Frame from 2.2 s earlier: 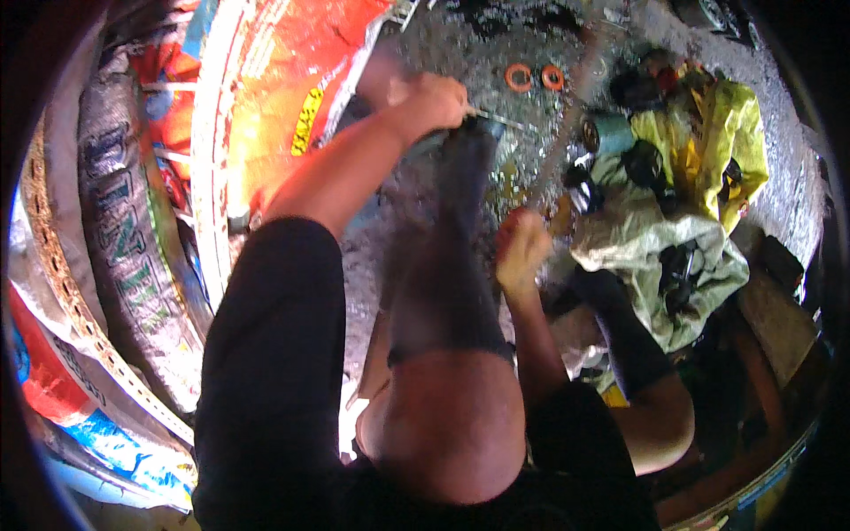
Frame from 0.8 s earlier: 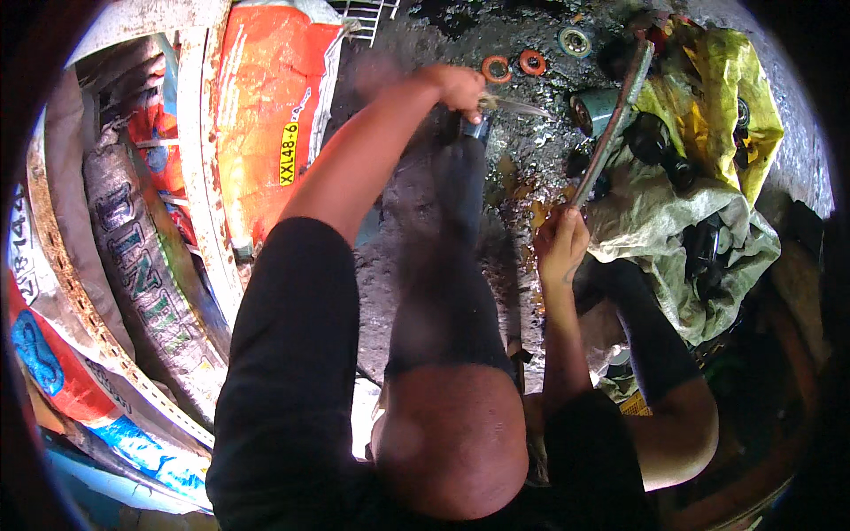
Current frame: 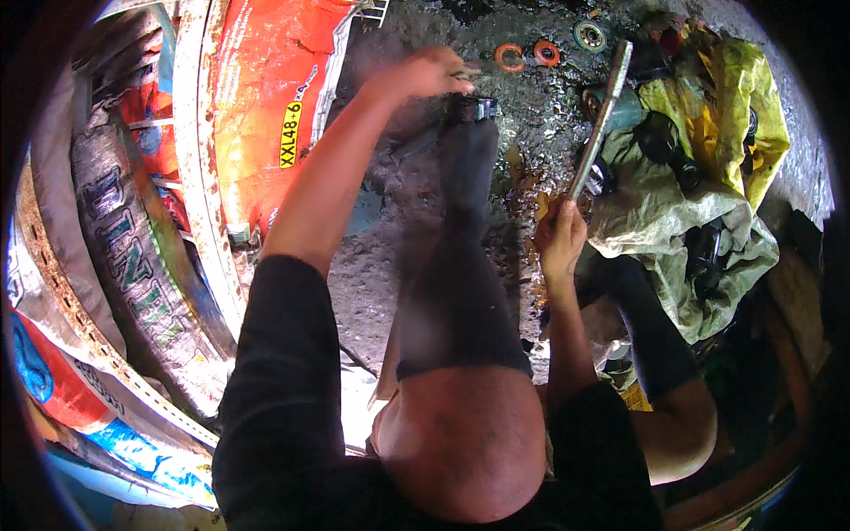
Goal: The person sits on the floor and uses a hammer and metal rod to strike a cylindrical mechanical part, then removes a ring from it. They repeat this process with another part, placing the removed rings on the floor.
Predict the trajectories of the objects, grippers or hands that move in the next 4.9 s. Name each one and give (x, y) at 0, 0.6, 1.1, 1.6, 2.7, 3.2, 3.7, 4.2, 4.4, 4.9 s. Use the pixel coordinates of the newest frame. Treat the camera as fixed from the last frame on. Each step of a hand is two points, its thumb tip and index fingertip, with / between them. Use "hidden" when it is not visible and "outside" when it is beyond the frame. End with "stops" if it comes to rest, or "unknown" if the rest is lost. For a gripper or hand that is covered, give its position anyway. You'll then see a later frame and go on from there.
long metal rod: (603, 119) (563, 119) (552, 119) (546, 121) (542, 122) (536, 123) (539, 121) (532, 123) (541, 107) (550, 90)
wooden-handled knife: (465, 70) (443, 107) (447, 104) (442, 102) (445, 104) (447, 106) (445, 105) (449, 106) (449, 98) (445, 95)
left hand: (467, 97)/(461, 83) (440, 119)/(434, 99) (442, 119)/(435, 101) (436, 116)/(430, 97) (438, 115)/(433, 99) (436, 113)/(431, 103) (439, 115)/(433, 105) (442, 116)/(433, 104) (440, 109)/(430, 98) (438, 109)/(429, 96)
right hand: (572, 200)/(551, 218) (542, 206)/(526, 232) (536, 206)/(521, 229) (532, 207)/(523, 226) (530, 208)/(520, 226) (525, 208)/(515, 228) (529, 206)/(517, 223) (524, 206)/(515, 226) (514, 208)/(508, 219) (508, 193)/(506, 199)

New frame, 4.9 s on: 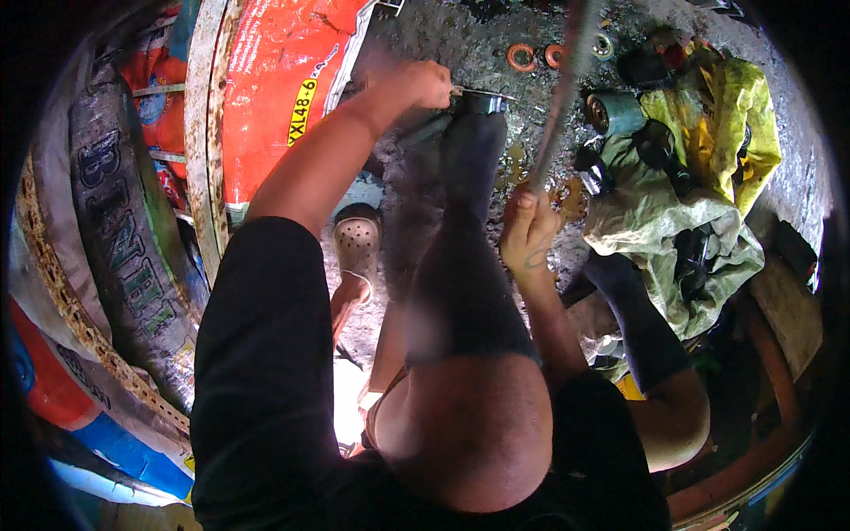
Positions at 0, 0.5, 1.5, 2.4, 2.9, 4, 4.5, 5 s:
long metal rod: (564, 93) (495, 113) (552, 104) (559, 86) (643, 111) (613, 107) (596, 102) (589, 100)
wooden-handled knife: (456, 89) (456, 90) (463, 88) (455, 99) (510, 83) (485, 76) (482, 82) (464, 78)
dark cylindrical oil filter: (483, 105) (483, 105) (483, 105) (483, 105) (483, 107) (471, 104) (467, 106) (457, 107)
left hand: (448, 102)/(439, 88) (446, 102)/(437, 87) (448, 102)/(441, 85) (445, 108)/(435, 96) (505, 104)/(484, 85) (481, 96)/(466, 82) (475, 100)/(463, 87) (471, 99)/(444, 85)
right hand: (518, 187)/(512, 193) (513, 185)/(512, 193) (526, 185)/(519, 199) (547, 194)/(534, 209) (599, 193)/(571, 212) (584, 191)/(561, 217) (571, 187)/(551, 214) (567, 184)/(548, 211)

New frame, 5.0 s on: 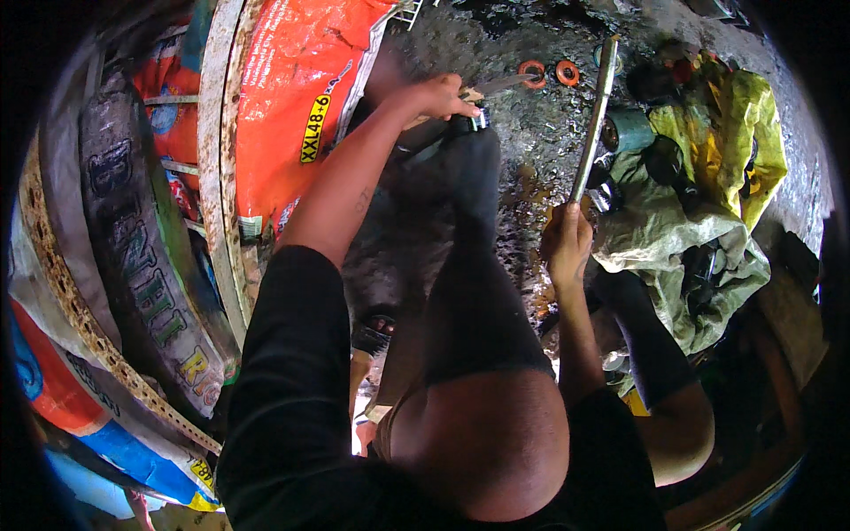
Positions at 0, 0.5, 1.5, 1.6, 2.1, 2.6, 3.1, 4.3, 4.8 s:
long metal rod: (596, 117) (597, 117) (554, 119) (554, 119) (531, 121) (491, 125) (506, 99) (604, 130) (634, 133)
wooden-handled knife: (473, 93) (437, 124) (444, 119) (443, 118) (441, 115) (444, 114) (443, 115) (472, 100) (484, 91)
left hand: (480, 115)/(453, 101) (436, 139)/(426, 127) (439, 130)/(437, 112) (438, 129)/(435, 111) (433, 131)/(425, 119) (438, 131)/(428, 118) (431, 131)/(423, 119) (480, 116)/(450, 108) (488, 116)/(459, 102)
right hand: (575, 202)/(556, 228) (574, 202)/(558, 230) (550, 207)/(538, 232) (550, 207)/(536, 230) (514, 214)/(516, 207) (507, 200)/(516, 203) (512, 193)/(521, 188) (567, 210)/(548, 227) (596, 205)/(574, 219)

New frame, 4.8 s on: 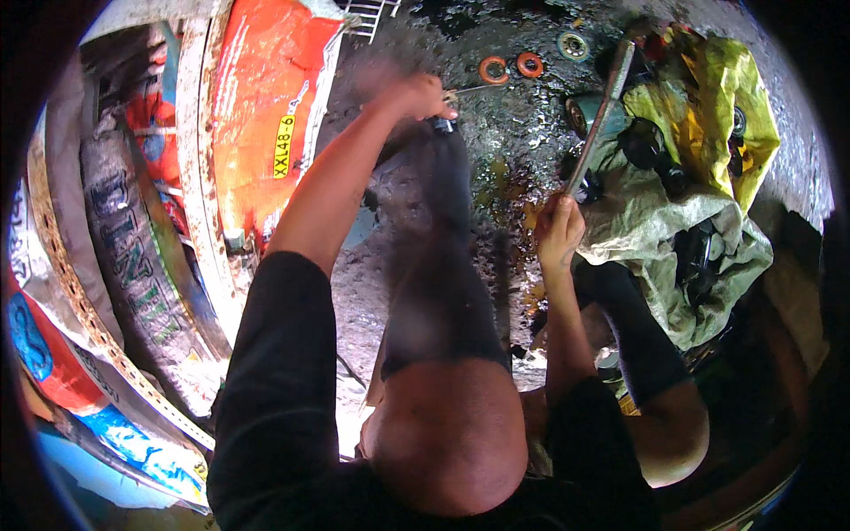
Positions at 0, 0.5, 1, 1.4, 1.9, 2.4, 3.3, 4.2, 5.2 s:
long metal rod: (602, 117) (587, 119) (563, 114) (567, 120) (552, 123) (472, 129) (518, 127) (591, 131) hidden
wooden-handled knife: (450, 94) (472, 100) (471, 95) (432, 122) (440, 122) (443, 116) (445, 108) (421, 108) (433, 108)
dark cylindrical oil filter: (440, 125) (457, 126) stops
left hand: (456, 119)/(428, 108) (471, 123)/(456, 103) (473, 110)/(456, 100) (429, 136)/(428, 116) (435, 136)/(432, 121) (430, 132)/(425, 119) (427, 130)/(424, 117) (412, 126)/(416, 111) (401, 131)/(402, 120)
right hand: (567, 195)/(548, 212) (558, 195)/(540, 214) (544, 196)/(528, 216) (545, 201)/(529, 221) (535, 204)/(523, 224) (488, 203)/(500, 201) (488, 200)/(496, 214) (539, 206)/(522, 225) (509, 196)/(502, 203)

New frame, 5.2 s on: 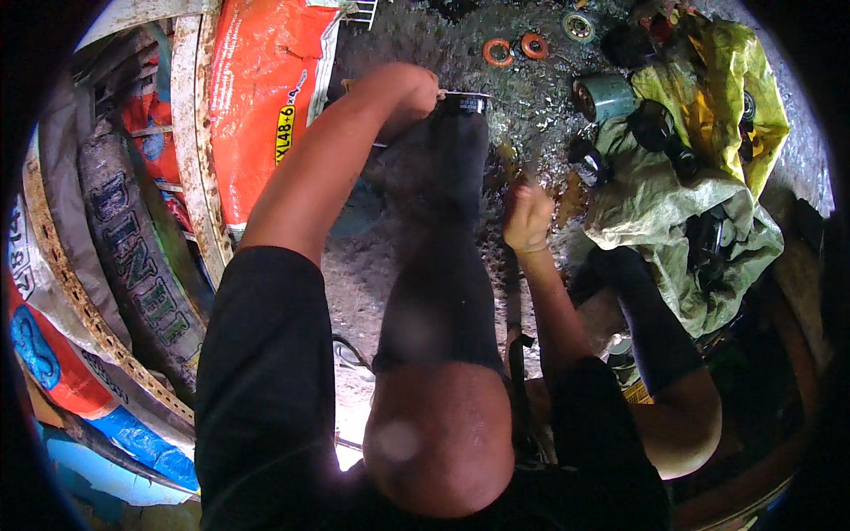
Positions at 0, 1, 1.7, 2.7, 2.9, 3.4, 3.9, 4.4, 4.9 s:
long metal rod: hidden (551, 104) (475, 102) (508, 106) (521, 91) (567, 88) (570, 95) (527, 91) (577, 94)
left hand: (407, 117)/(407, 106) (440, 116)/(437, 98) (444, 113)/(448, 96) (438, 106)/(438, 95) (440, 110)/(436, 101) (423, 128)/(419, 114) (420, 118)/(418, 110) (420, 110)/(420, 102) (419, 104)/(423, 97)
right hand: (518, 181)/(512, 187) (547, 182)/(536, 209) (496, 176)/(506, 182) (518, 180)/(525, 190) (525, 179)/(525, 191) (550, 166)/(536, 189) (553, 174)/(538, 198) (522, 181)/(514, 198) (534, 179)/(515, 191)

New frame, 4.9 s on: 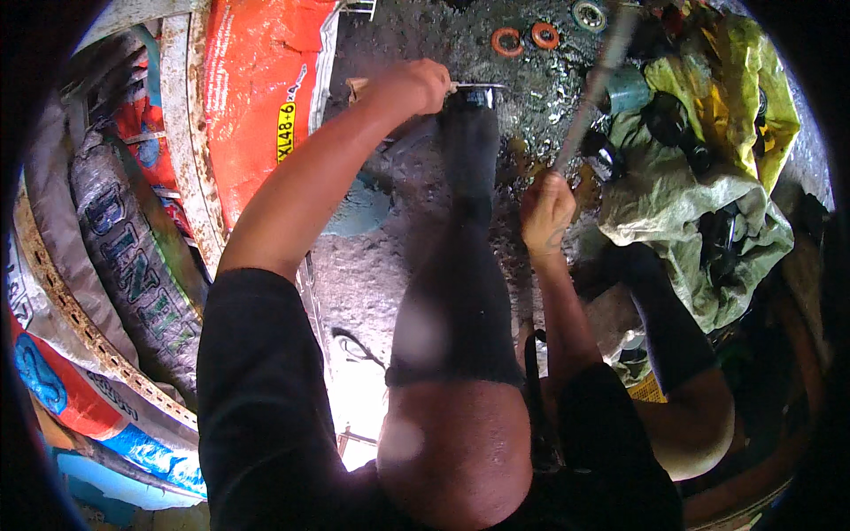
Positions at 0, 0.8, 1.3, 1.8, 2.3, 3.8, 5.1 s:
long metal rod: (595, 86) (654, 119) (526, 99) (626, 100) (605, 100) (546, 90) (519, 111)
wooden-handled knife: (446, 86) (453, 86) (454, 84) (496, 69) (477, 73) (440, 95) (444, 84)
left hand: (428, 96)/(432, 88) (433, 94)/(437, 87) (436, 97)/(440, 88) (502, 95)/(473, 79) (473, 100)/(474, 84) (440, 109)/(432, 93) (437, 98)/(429, 84)
right hand: (551, 175)/(531, 186) (566, 181)/(537, 196) (532, 177)/(522, 194) (604, 165)/(583, 190) (590, 167)/(574, 192) (546, 174)/(537, 197) (514, 188)/(516, 193)

